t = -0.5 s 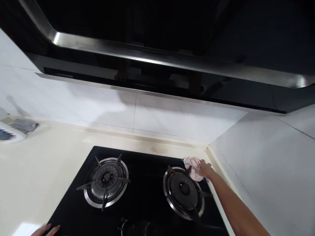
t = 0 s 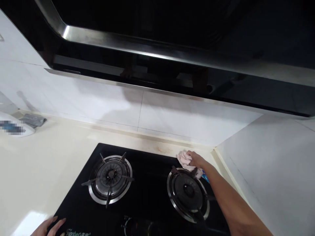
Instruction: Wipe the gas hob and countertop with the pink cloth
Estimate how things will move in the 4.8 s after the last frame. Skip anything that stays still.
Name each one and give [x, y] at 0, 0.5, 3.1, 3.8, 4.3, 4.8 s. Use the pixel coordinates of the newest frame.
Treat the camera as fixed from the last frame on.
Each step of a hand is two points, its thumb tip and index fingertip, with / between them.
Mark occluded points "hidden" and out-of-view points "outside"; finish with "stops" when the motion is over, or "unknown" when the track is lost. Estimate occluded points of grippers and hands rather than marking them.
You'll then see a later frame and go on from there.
pink cloth: [187, 162] [150, 163] [132, 156] [151, 188] [135, 205] outside
right hand: [189, 164]/[185, 156] [151, 169]/[145, 162] [127, 154]/[127, 149] [153, 192]/[148, 178] [140, 214]/[131, 205] outside

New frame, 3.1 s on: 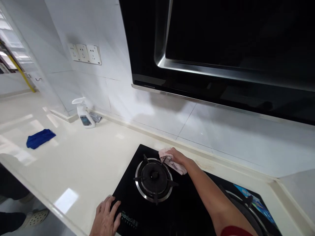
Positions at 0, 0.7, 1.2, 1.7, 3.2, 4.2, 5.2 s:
pink cloth: [171, 161] [193, 198] [179, 209] [151, 226] hidden outside [196, 209]
left hand: [117, 211]/[120, 202] [119, 209]/[120, 199] [120, 209]/[121, 200] [120, 209]/[121, 199] stops
right hand: [166, 157]/[166, 153] [195, 203]/[188, 187] [184, 220]/[174, 208] outside/[143, 231] unknown

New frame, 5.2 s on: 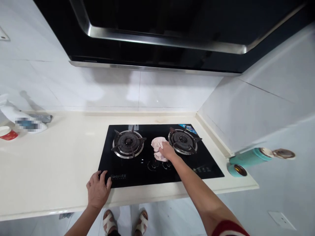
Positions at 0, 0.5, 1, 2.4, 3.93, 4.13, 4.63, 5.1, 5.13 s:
pink cloth: [159, 148] [157, 149] [157, 145] [163, 185] [156, 187] [160, 189] [198, 186] [186, 185] [184, 186]
left hand: [108, 177]/[106, 172] [108, 177]/[105, 172] [108, 177]/[105, 171] [150, 202]/[148, 185] [152, 208]/[157, 189] [149, 204]/[150, 181] [181, 197]/[186, 190] [176, 200]/[180, 193] [173, 200]/[177, 193]
right hand: [160, 148]/[160, 143] [161, 163]/[157, 151] [162, 152]/[156, 147] [171, 174]/[169, 171] [165, 172]/[161, 167] [171, 183]/[170, 185] [213, 178]/[212, 176] unknown

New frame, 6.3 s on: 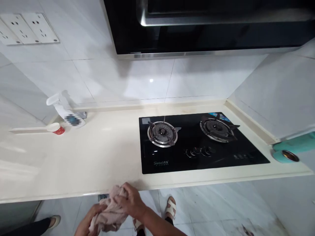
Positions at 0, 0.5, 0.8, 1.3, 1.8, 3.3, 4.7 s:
pink cloth: [110, 211] [169, 161] [166, 160] [124, 188] [174, 167] [188, 175] [208, 170]
right hand: [114, 201]/[120, 198] [181, 160]/[184, 156] [160, 158]/[173, 152] [123, 197]/[123, 184] [187, 168]/[188, 160] [194, 174]/[191, 169] [203, 160]/[200, 157]

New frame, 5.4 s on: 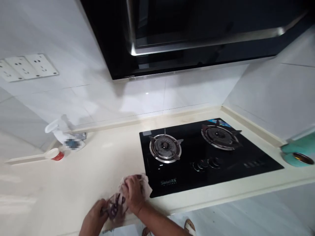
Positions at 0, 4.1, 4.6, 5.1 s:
pink cloth: [127, 197] [119, 165] [55, 220] [128, 213]
left hand: [104, 211]/[107, 212] [127, 166]/[127, 158] [63, 221]/[63, 210] [139, 227]/[136, 217]
right hand: [123, 186]/[122, 186] [166, 187]/[167, 177] stops

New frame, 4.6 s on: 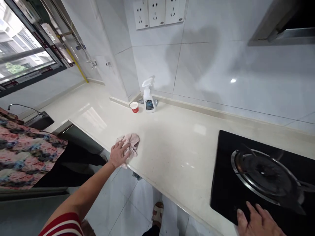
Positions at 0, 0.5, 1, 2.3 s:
pink cloth: [127, 147] [176, 189] [169, 184] outside
left hand: [131, 152]/[131, 145] [184, 208]/[183, 198] [173, 200]/[172, 189] outside
right hand: [241, 212]/[247, 200] [241, 212]/[247, 201] [242, 214]/[245, 201] [254, 225]/[252, 212]

